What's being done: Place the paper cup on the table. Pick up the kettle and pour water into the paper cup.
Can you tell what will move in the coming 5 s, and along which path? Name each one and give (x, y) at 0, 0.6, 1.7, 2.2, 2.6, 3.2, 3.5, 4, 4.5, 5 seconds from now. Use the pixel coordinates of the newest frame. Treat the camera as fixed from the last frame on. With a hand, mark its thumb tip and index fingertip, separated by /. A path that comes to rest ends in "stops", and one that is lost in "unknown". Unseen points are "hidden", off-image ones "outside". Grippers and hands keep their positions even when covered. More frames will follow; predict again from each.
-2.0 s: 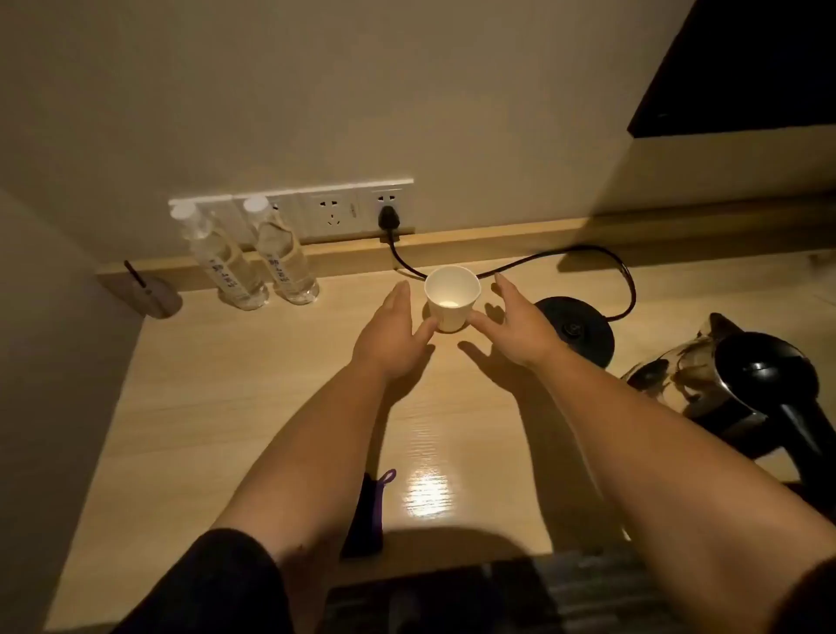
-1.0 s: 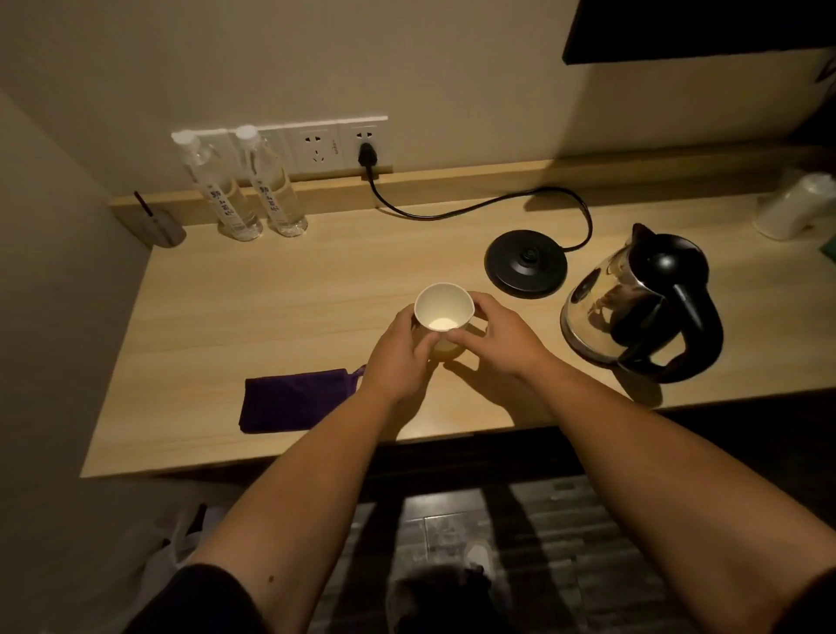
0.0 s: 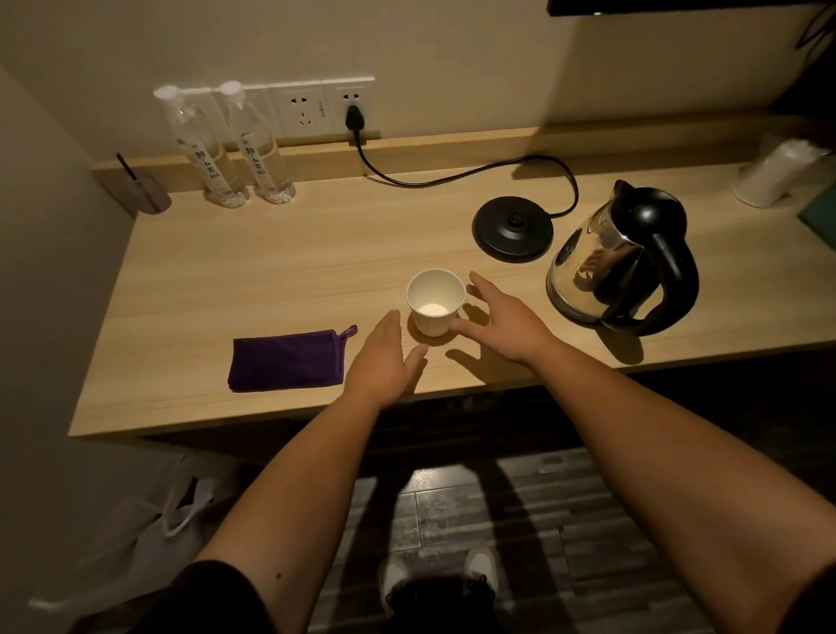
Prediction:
steel kettle with black handle: (619, 261) (614, 255) (559, 279) (547, 268) (559, 260) (560, 257) (561, 256) (564, 255) (565, 255) (559, 262)
right hand: (448, 320)/(470, 269) (622, 266)/(670, 227) (555, 265)/(545, 213) (498, 251)/(486, 215) (495, 243)/(484, 209) (489, 243)/(484, 211) (487, 243)/(481, 211) (490, 241)/(484, 211) (490, 239)/(484, 207) (503, 233)/(495, 195)

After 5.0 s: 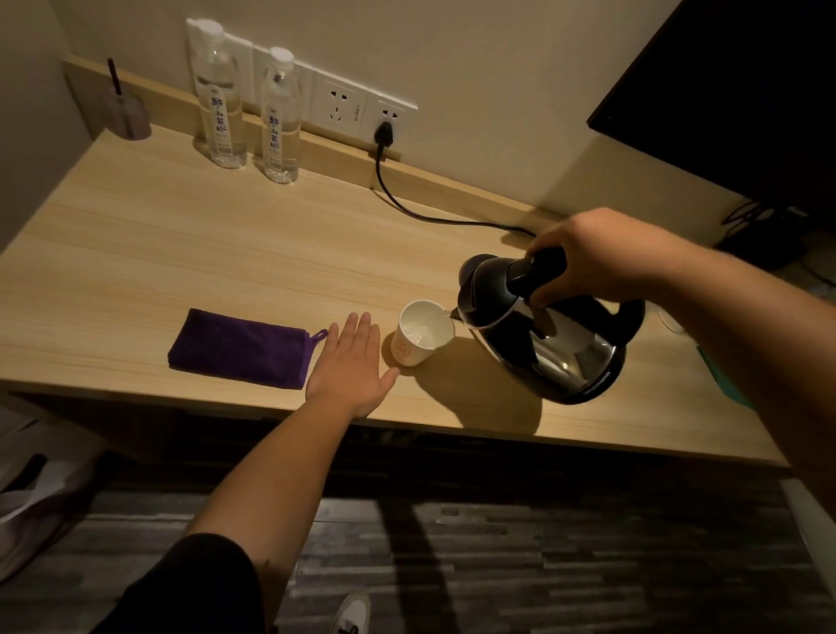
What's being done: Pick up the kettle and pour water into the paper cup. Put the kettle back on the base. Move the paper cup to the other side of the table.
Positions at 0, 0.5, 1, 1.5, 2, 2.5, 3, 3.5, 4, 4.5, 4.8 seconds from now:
white paper cup: (422, 331) (422, 331) (422, 331) (422, 331) (422, 331) (415, 296) (392, 211) stops
steel kettle with black handle: (546, 331) (537, 350) (587, 354) (583, 355) (591, 364) stops
left hand: (396, 363)/(373, 319) (394, 364)/(371, 321) (398, 364)/(373, 322) (398, 365)/(374, 322) (405, 355)/(403, 318) (397, 309)/(409, 276) (378, 221)/(378, 195) (379, 214)/(377, 189) (375, 239)/(367, 209) (415, 340)/(396, 304) (418, 339)/(396, 304)
right hand: (528, 292)/(525, 257) (594, 342)/(607, 302) (636, 364)/(665, 358) (631, 365)/(660, 357) (457, 368)/(472, 335) (410, 320)/(420, 287) (385, 223)/(402, 199) (383, 219)/(402, 194) (397, 236)/(426, 203) (470, 295)/(473, 265) (561, 324)/(569, 287)

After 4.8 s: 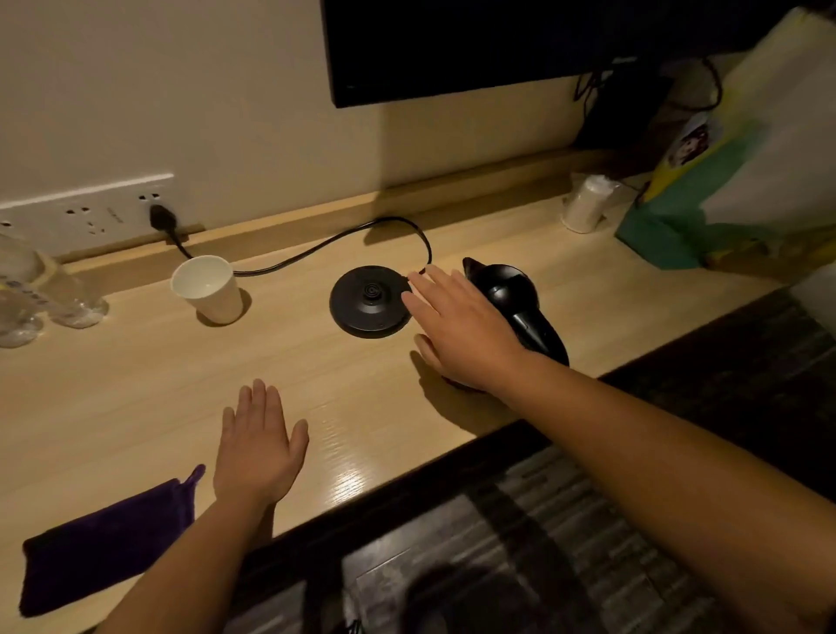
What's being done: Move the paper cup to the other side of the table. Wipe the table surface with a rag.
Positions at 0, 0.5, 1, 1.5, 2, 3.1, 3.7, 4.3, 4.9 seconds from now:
steel kettle with black handle: (507, 318) (482, 327) (444, 299) (376, 261) (369, 262) (371, 273) stops
purple rag: (104, 545) (104, 545) (104, 545) (104, 545) (104, 545) (104, 545) (108, 540) (31, 548) outside
left hand: (299, 418)/(267, 387) (299, 418)/(265, 388) (296, 416)/(264, 385) (297, 416)/(266, 383) (296, 417)/(265, 384) (79, 557)/(12, 529) outside outside outside
right hand: (418, 335)/(408, 290) (505, 333)/(536, 293) (466, 302)/(493, 274) (386, 252)/(411, 230) (373, 249)/(398, 219) (136, 537)/(142, 465) outside/(68, 562) (5, 532)/outside outside

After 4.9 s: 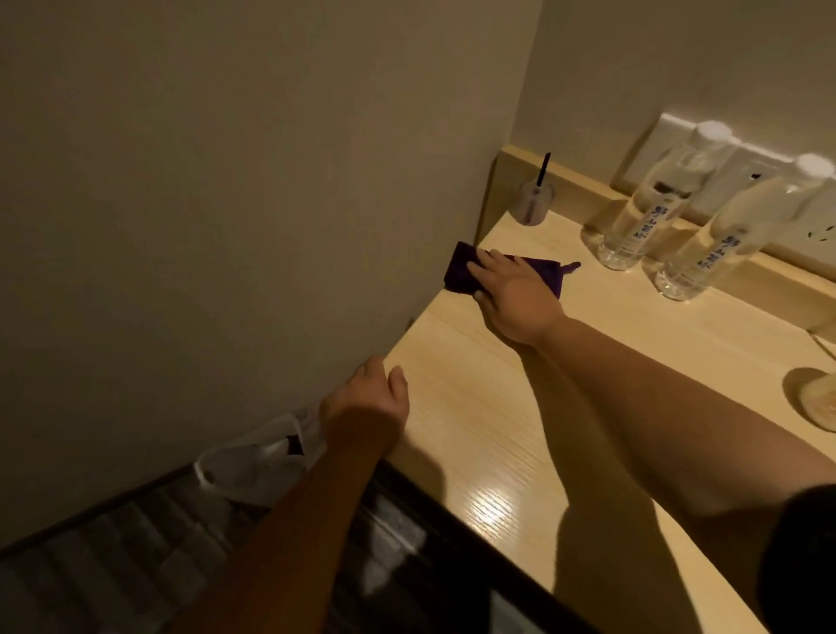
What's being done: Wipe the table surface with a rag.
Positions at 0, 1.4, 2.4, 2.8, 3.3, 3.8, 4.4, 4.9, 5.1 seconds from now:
purple rag: (504, 273) (576, 305) (709, 316) (678, 380) outside outside outside outside outside
left hand: (397, 367)/(379, 376) (395, 366)/(379, 377) (438, 383)/(394, 356) (433, 390)/(393, 359) (436, 391)/(394, 358) (566, 454)/(524, 409) (567, 459)/(525, 412) outside outside
right hand: (479, 293)/(471, 265) (556, 322)/(547, 291) (728, 345)/(727, 303) (661, 397)/(645, 359) outside outside/(835, 432) outside outside outside

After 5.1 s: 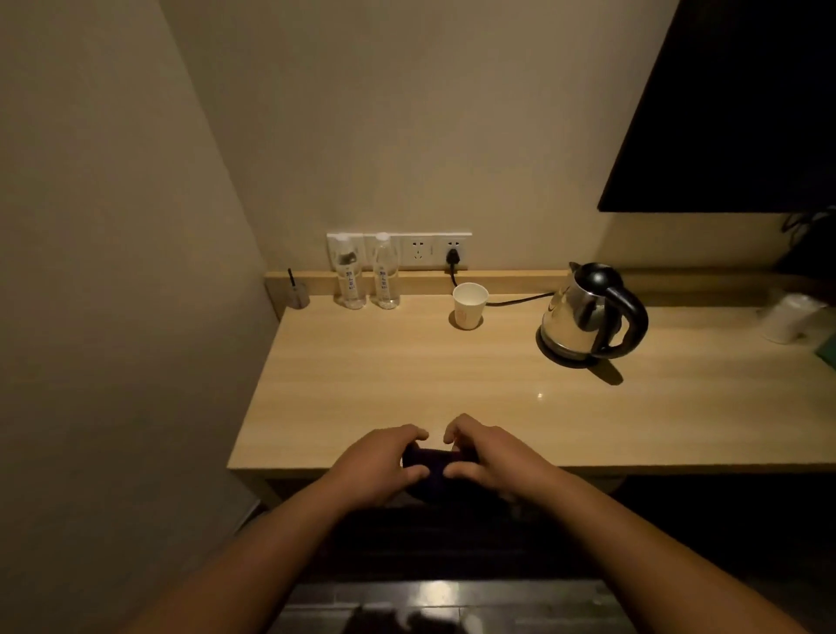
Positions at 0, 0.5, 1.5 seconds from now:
purple rag: (436, 471) (399, 427) (347, 404)
left hand: (427, 467)/(429, 430) (363, 418)/(366, 410) (321, 437)/(320, 404)
right hand: (443, 467)/(442, 445) (431, 424)/(429, 419) (360, 443)/(371, 416)

